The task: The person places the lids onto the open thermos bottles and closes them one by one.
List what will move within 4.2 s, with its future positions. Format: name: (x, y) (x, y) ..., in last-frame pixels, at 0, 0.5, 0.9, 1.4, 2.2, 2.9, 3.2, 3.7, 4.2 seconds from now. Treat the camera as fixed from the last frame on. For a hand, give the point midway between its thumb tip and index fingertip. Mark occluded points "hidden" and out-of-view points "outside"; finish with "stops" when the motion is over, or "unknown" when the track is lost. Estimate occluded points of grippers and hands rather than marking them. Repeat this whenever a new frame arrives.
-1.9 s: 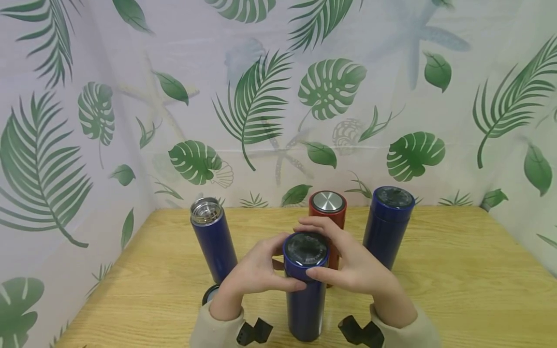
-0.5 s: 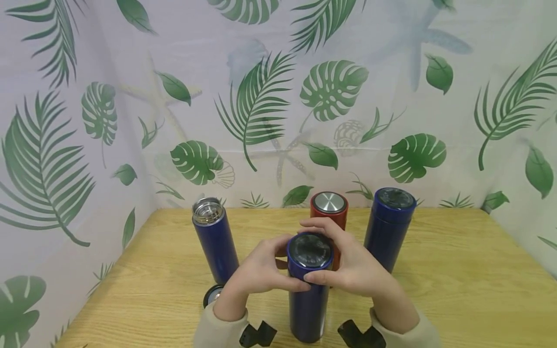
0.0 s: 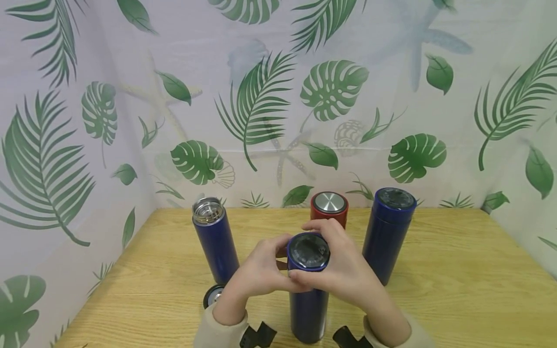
blue thermos bottle: (308, 301) (309, 299) (310, 299) (311, 299) (309, 297) (310, 303) (308, 303) (306, 300) (299, 292)
right hand: (304, 242) (309, 241) (309, 242) (308, 238) (310, 241) (315, 247) (314, 248) (310, 246) (309, 242)

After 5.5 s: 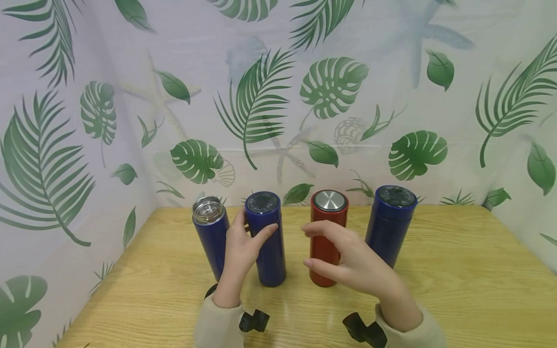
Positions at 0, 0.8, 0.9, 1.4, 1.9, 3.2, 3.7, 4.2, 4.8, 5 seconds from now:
left hand: (275, 210) (266, 206) (266, 206) (263, 207) (255, 213) (199, 237) stops
right hand: (310, 240) (309, 242) (309, 242) (305, 244) (304, 246) (281, 248) (247, 238) (231, 248) (223, 265) (222, 270)

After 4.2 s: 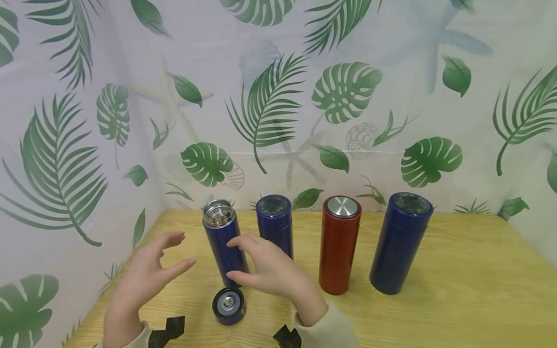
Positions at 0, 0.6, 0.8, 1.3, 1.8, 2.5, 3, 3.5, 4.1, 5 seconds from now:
blue thermos bottle: (225, 244) (225, 244) (225, 244) (225, 244) (225, 244) (225, 244) (222, 241) (223, 241) (226, 253) (253, 279)
blue thermos lid with black top: (229, 305) (229, 305) (229, 305) (226, 304) (223, 305) (223, 305) (229, 291) (234, 289) (258, 281) (318, 254)
left hand: (207, 240) (208, 239) (210, 239) (212, 238) (214, 232) (224, 227) (230, 224) (234, 225) (237, 232) (266, 253)
right hand: (241, 252) (232, 269) (231, 274) (231, 286) (230, 298) (233, 297) (239, 283) (240, 279) (261, 272) (319, 249)

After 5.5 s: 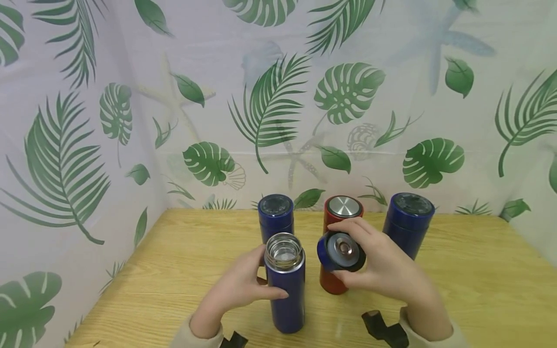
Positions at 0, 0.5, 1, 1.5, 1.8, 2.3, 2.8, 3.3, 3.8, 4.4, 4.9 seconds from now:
blue thermos bottle: (286, 285) (302, 285) (312, 283) (316, 284) (317, 285) (319, 288) (319, 289) (320, 292) (319, 295) stops
blue thermos lid with black top: (341, 251) (354, 245) (365, 246) (360, 248) (361, 251) (362, 249) (354, 240) (334, 238) (321, 245) stops
left hand: (295, 261) (309, 262) (321, 259) (323, 262) (325, 264) (326, 268) (328, 268) (325, 257) (324, 250) stops
right hand: (337, 244) (350, 234) (358, 235) (354, 237) (354, 239) (357, 235) (347, 233) (335, 232) (323, 239) (321, 245) (323, 240)

